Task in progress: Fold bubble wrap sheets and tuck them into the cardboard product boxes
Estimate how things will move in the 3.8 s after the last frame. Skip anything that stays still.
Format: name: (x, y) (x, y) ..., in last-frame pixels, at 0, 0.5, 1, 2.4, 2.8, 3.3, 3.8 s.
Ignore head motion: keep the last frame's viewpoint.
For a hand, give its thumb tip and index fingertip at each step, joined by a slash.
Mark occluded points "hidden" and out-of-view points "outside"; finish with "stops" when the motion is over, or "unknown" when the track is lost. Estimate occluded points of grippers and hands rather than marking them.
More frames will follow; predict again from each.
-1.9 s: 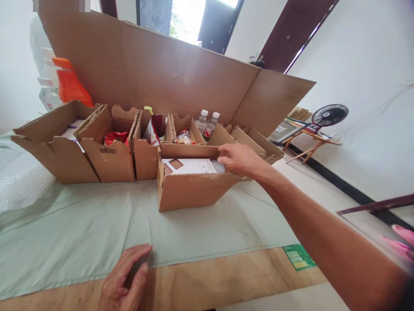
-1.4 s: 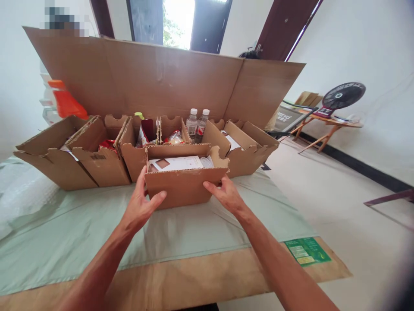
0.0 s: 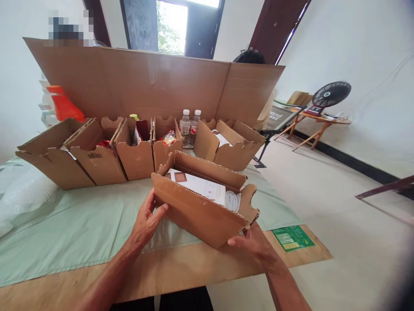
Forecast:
cardboard box with white carton: (204, 202) (223, 184) (206, 162) (195, 143) stops
cardboard box with red and clear snack bag: (167, 141) (167, 141) (167, 141) (165, 145) (166, 150) (192, 195) (204, 199)
left hand: (167, 199)/(165, 185) (174, 214)/(173, 197) (175, 227)/(179, 213) (173, 222)/(180, 216) (149, 201)/(153, 193) (129, 219)/(125, 206) (171, 223)/(161, 196)
right hand: (229, 235)/(234, 192) (218, 214)/(256, 197) (198, 182)/(230, 166) (170, 150)/(166, 146) (171, 164)/(170, 148) (224, 213)/(216, 210) (225, 225)/(227, 215)

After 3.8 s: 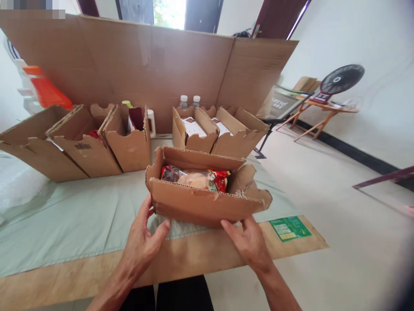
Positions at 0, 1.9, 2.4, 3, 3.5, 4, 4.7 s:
cardboard box with red and clear snack bag: (202, 190) (198, 164) stops
bubble wrap sheet: hidden (3, 177) outside (128, 198) (136, 236) stops
left hand: (166, 215)/(155, 188) (159, 214)/(152, 189) outside/(0, 196) (127, 275)/(129, 274) outside (117, 294)/(115, 239) (129, 258)/(131, 229)

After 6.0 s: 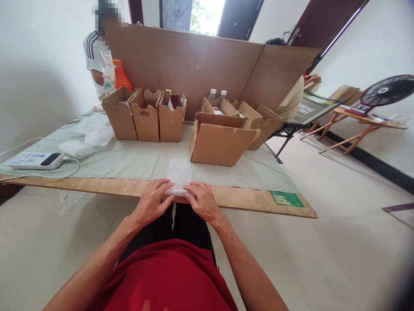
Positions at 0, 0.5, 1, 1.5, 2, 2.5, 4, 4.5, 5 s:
cardboard box with red and clear snack bag: (221, 142) (221, 142) (221, 142) (221, 142) (221, 142) (221, 142) (226, 140) (186, 134) (172, 137)
bubble wrap sheet: (179, 180) (179, 179) (176, 177) (170, 196) (178, 202) (191, 195) (240, 143) stops
left hand: (169, 193)/(173, 184) (172, 187)/(174, 179) (169, 181)/(169, 175) (170, 199)/(169, 187) (175, 205)/(172, 194) (184, 187)/(184, 184) (208, 141)/(196, 128) (178, 140)/(171, 138) (156, 151)/(149, 148)
right hand: (186, 194)/(180, 190) (187, 192)/(182, 186) (186, 187)/(181, 178) (177, 208)/(174, 198) (184, 208)/(184, 205) (201, 194)/(201, 195) (252, 146)/(253, 143) (220, 145)/(219, 146) (211, 155)/(209, 150)

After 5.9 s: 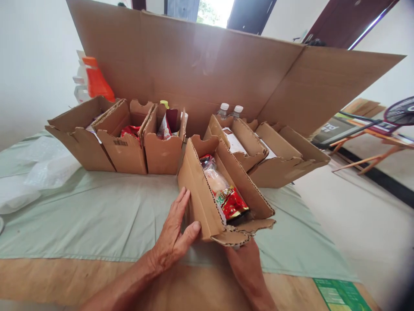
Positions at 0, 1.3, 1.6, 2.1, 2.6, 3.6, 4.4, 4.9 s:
cardboard box with red and clear snack bag: (221, 192) (197, 134) stops
cardboard box with maroon and white pouch: (166, 143) (158, 141) (154, 159) (206, 236) (217, 188) (215, 184) (233, 184) (226, 185)
bubble wrap sheet: hidden hidden hidden hidden hidden hidden (49, 167) (31, 171)
left hand: (197, 225)/(190, 193) (173, 200)/(175, 194) (131, 201)/(122, 188) (136, 244)/(130, 221) (177, 221)/(174, 197) (175, 217)/(169, 196) (185, 222)/(177, 191) (48, 174)/(38, 168)
right hand: (220, 234)/(223, 227) (169, 148)/(165, 140) (169, 175)/(164, 180) (298, 258)/(300, 232) (232, 221)/(232, 213) (254, 187)/(255, 178) (240, 215)/(242, 212) unknown

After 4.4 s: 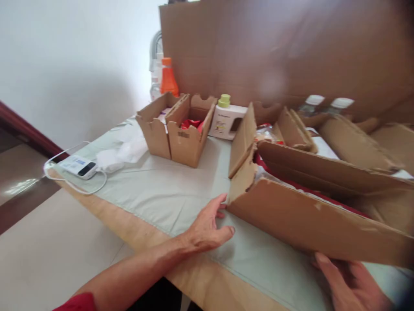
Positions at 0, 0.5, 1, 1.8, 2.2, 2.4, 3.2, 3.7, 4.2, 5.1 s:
cardboard box with maroon and white pouch: (317, 207) (307, 205) stops
bubble wrap sheet: (133, 149) (122, 149) (138, 188) (180, 240) (220, 268) (228, 280) (219, 268) (224, 279) (193, 258) (188, 232)
left hand: (234, 229)/(227, 194) (130, 153)/(125, 148) (143, 204)/(144, 202) (174, 256)/(184, 239) (176, 260)/(194, 244) (189, 267)/(204, 257) (166, 225)/(169, 211) (160, 209)/(160, 207) (172, 223)/(193, 218) (158, 243)/(166, 231)

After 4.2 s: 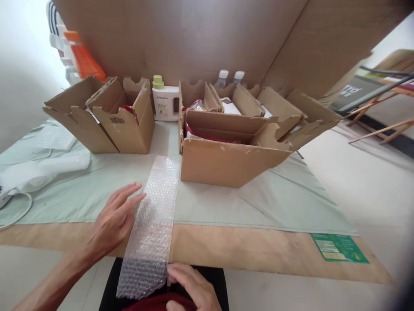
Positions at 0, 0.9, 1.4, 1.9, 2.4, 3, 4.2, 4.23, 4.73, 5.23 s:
cardboard box with maroon and white pouch: (226, 153) (226, 153) (226, 153) (226, 153) (226, 153) (226, 153) (226, 153) (226, 153) (226, 153) (237, 152)
bubble wrap sheet: (154, 225) (147, 203) (152, 199) (151, 208) (149, 215) (150, 220) (176, 236) (180, 240) (237, 243) (296, 118)
left hand: (132, 207)/(149, 193) (119, 229)/(125, 215) (127, 220)/(130, 206) (136, 230)/(140, 213) (132, 236)/(138, 221) (137, 237)/(145, 226) (166, 241)/(170, 228) (169, 243)/(174, 231) (209, 170)/(221, 143) (215, 161)/(218, 158)
right hand: (168, 310)/(163, 273) (170, 268)/(168, 223) (158, 237)/(147, 228) (164, 235)/(156, 224) (160, 236)/(152, 225) (157, 242)/(151, 228) (178, 259)/(182, 215) (181, 261)/(184, 215) (245, 246)/(239, 237) (314, 116)/(306, 112)

